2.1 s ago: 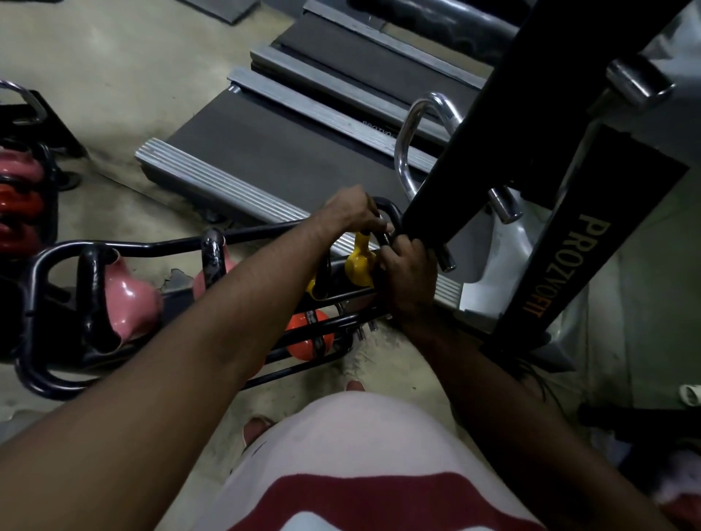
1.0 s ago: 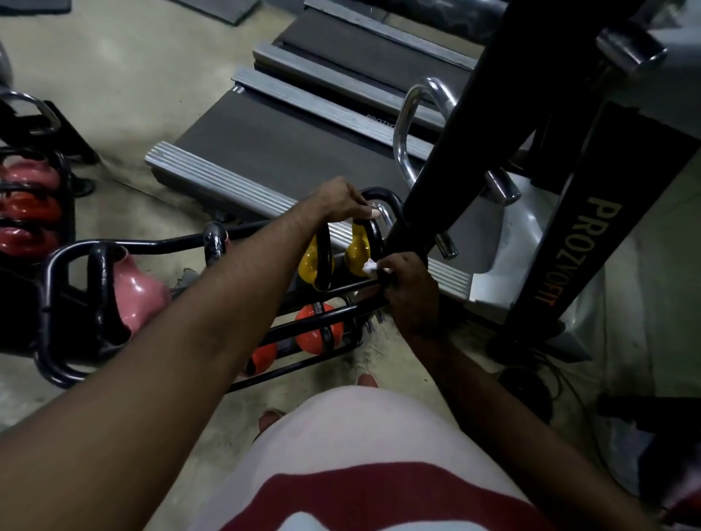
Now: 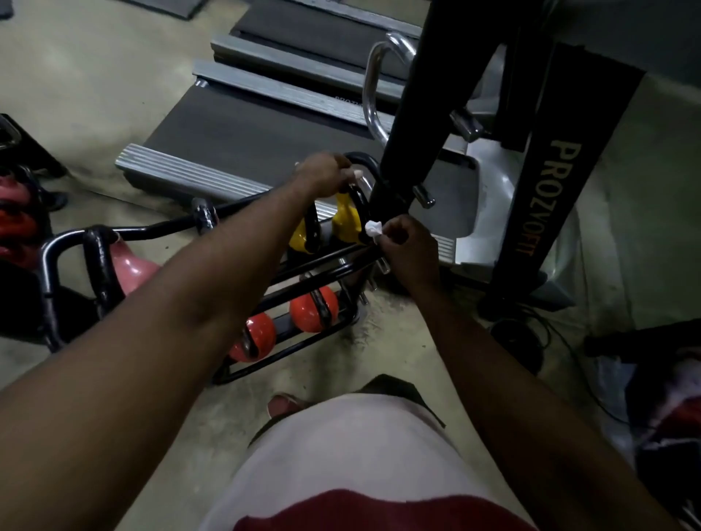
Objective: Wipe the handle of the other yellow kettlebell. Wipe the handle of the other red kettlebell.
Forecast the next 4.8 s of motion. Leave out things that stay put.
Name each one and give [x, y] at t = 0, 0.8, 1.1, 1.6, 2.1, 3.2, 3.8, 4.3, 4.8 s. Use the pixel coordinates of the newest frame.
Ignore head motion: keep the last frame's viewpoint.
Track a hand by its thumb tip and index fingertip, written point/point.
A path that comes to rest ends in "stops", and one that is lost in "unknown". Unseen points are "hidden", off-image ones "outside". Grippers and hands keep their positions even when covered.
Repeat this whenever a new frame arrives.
small white wipe: [373, 229] [358, 305] [293, 360] [258, 363] [244, 364] [252, 362] [245, 362] [246, 332] [245, 336]
left hand: [362, 172]/[350, 171] [318, 316]/[318, 300] [253, 388]/[258, 372] [225, 357]/[225, 339] [240, 324]/[239, 313] [240, 325]/[241, 312] [234, 319]/[238, 309] [230, 347]/[224, 338] [251, 355]/[243, 344]
right hand: [375, 237]/[382, 235] [362, 309]/[363, 291] [297, 367]/[296, 345] [259, 363]/[254, 359] [243, 363]/[246, 357] [253, 363]/[254, 363] [245, 361]/[244, 358] [243, 330]/[245, 330] [243, 340]/[242, 332]

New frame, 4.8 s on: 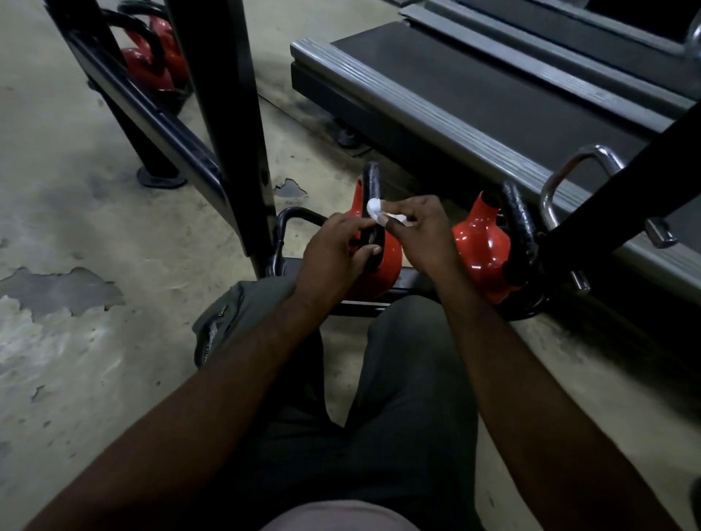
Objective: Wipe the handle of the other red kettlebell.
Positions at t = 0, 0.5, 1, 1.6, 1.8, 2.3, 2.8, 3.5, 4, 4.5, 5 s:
small white wipe: [379, 211] [379, 195] [378, 179] [376, 168] [362, 161] [365, 163] [385, 183] [359, 185] [370, 184] [387, 190] [381, 201]
left hand: [375, 247]/[370, 221] [372, 259]/[373, 229] [378, 247]/[375, 220] [379, 249]/[377, 219] [379, 250]/[376, 219] [377, 248]/[376, 219] [379, 248]/[375, 220] [377, 265]/[382, 236] [370, 270]/[380, 235] [370, 269]/[380, 238] [394, 299]/[386, 263]
right hand: [375, 214]/[376, 205] [362, 210]/[364, 211] [377, 177]/[378, 178] [373, 167]/[379, 175] [358, 162]/[370, 160] [362, 161]/[378, 153] [374, 192]/[365, 198] [359, 185]/[356, 180] [374, 182]/[376, 180] [384, 201]/[379, 194] [357, 194]/[361, 184]

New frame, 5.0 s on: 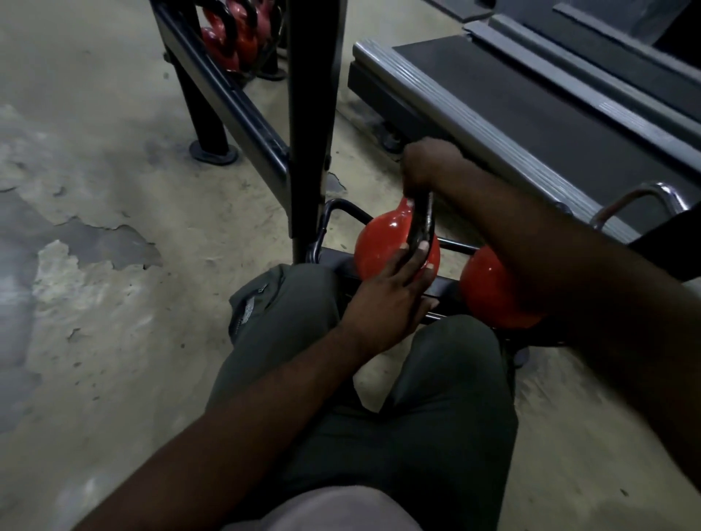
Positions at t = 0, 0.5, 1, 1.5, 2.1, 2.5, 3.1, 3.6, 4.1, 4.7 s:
small white wipe: [434, 204] [428, 215] [439, 219] [415, 231] [430, 230] [439, 229] [406, 248] [400, 257] [408, 232] [446, 246]
left hand: [434, 300]/[431, 265] [429, 297]/[434, 262] [429, 299]/[433, 278] [432, 175]/[438, 170] [428, 174]/[435, 173] [428, 176]/[436, 172] [430, 175]/[437, 173] [429, 176]/[438, 173] [429, 174]/[438, 172] [465, 193]/[478, 189]
right hand: [411, 193]/[416, 185] [428, 214]/[430, 214] [436, 231]/[437, 222] [420, 225]/[419, 220] [389, 199]/[394, 203] [436, 236]/[435, 234] [414, 248]/[414, 253] [413, 264]/[406, 259] [431, 244]/[424, 220] [444, 252]/[456, 241]

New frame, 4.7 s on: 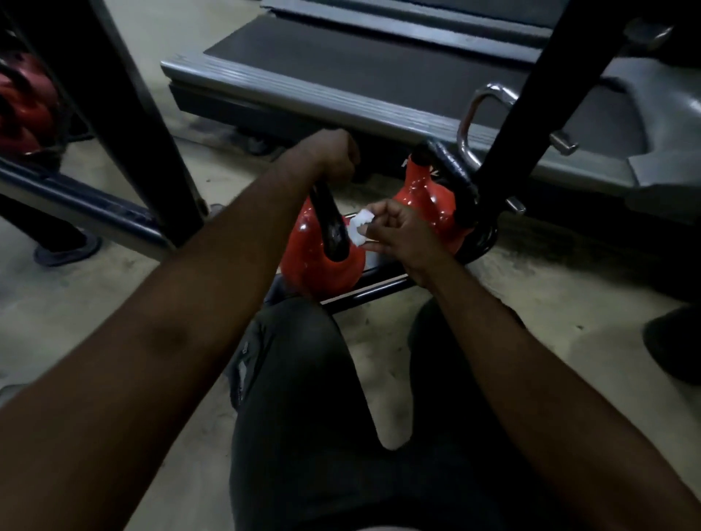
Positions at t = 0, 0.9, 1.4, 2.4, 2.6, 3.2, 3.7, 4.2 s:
small white wipe: [360, 227] [448, 216] [490, 212] [464, 161] [455, 187] [444, 143] [425, 137] [418, 160]
left hand: [349, 169]/[359, 160] [462, 162]/[451, 146] [459, 163]/[449, 146] [500, 220]/[500, 199] [489, 246]/[488, 212] [478, 198]/[468, 174] stops
right hand: [361, 232]/[366, 217] [460, 208]/[457, 201] [486, 214]/[489, 210] [470, 166]/[469, 160] [460, 177]/[455, 173] [452, 141]/[443, 138] [440, 141]/[426, 142] [416, 161]/[412, 155]

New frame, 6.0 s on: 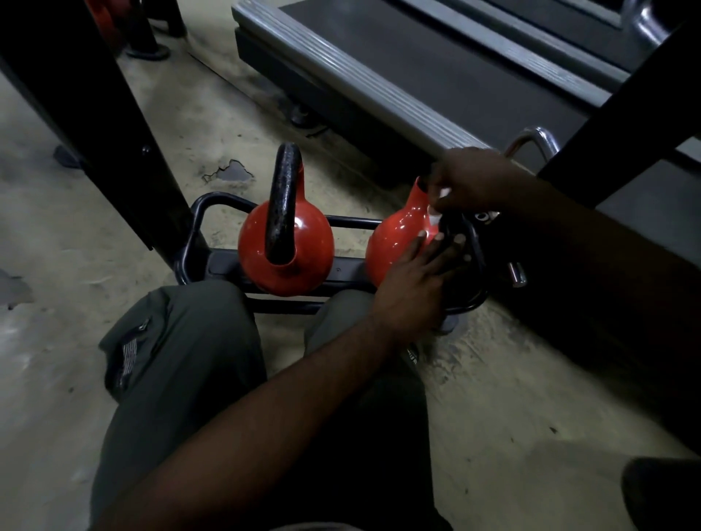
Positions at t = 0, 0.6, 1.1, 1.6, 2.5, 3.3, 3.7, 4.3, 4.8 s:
small white wipe: [435, 215] [434, 219] [437, 214] [445, 229] [454, 240] [456, 248] [456, 251] [471, 259] [444, 270]
left hand: [438, 303]/[456, 258] [452, 284]/[459, 260] [449, 315]/[452, 291] [400, 253]/[417, 234] [454, 187]/[455, 176] [442, 181]/[451, 175] [461, 190]/[451, 178] [462, 203]/[452, 181] [462, 210]/[455, 176]
right hand: [436, 211]/[438, 204] [459, 209]/[445, 215] [444, 209]/[449, 200] [448, 229]/[449, 221] [447, 247]/[450, 243] [393, 250]/[402, 264] [466, 258]/[460, 252] [465, 265]/[470, 267] [443, 277]/[445, 276]

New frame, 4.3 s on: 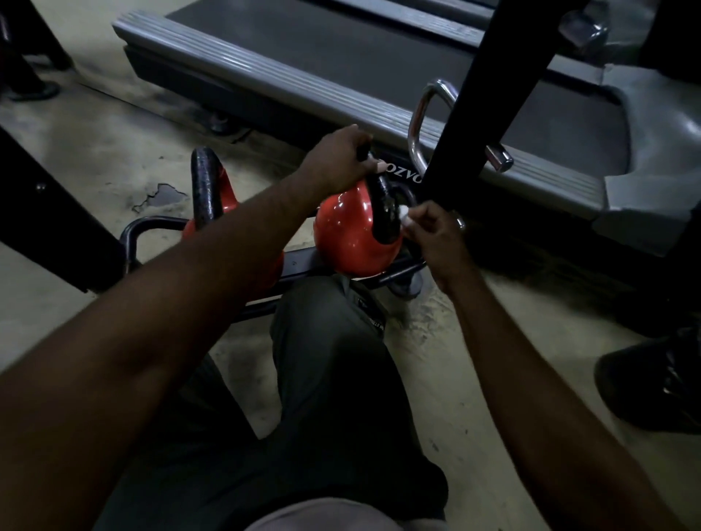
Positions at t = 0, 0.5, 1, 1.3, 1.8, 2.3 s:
small white wipe: [405, 216] [383, 232] [400, 194] [368, 214] [403, 231] [409, 224]
left hand: [382, 166]/[370, 147] [384, 172]/[372, 142] [377, 165]/[371, 142] [376, 167]/[371, 144] [388, 192]/[389, 183] [377, 201]/[388, 198]
right hand: [402, 223]/[405, 223] [383, 239]/[385, 238] [396, 197]/[396, 200] [387, 199]/[371, 200] [398, 239]/[403, 231] [406, 226]/[407, 210]

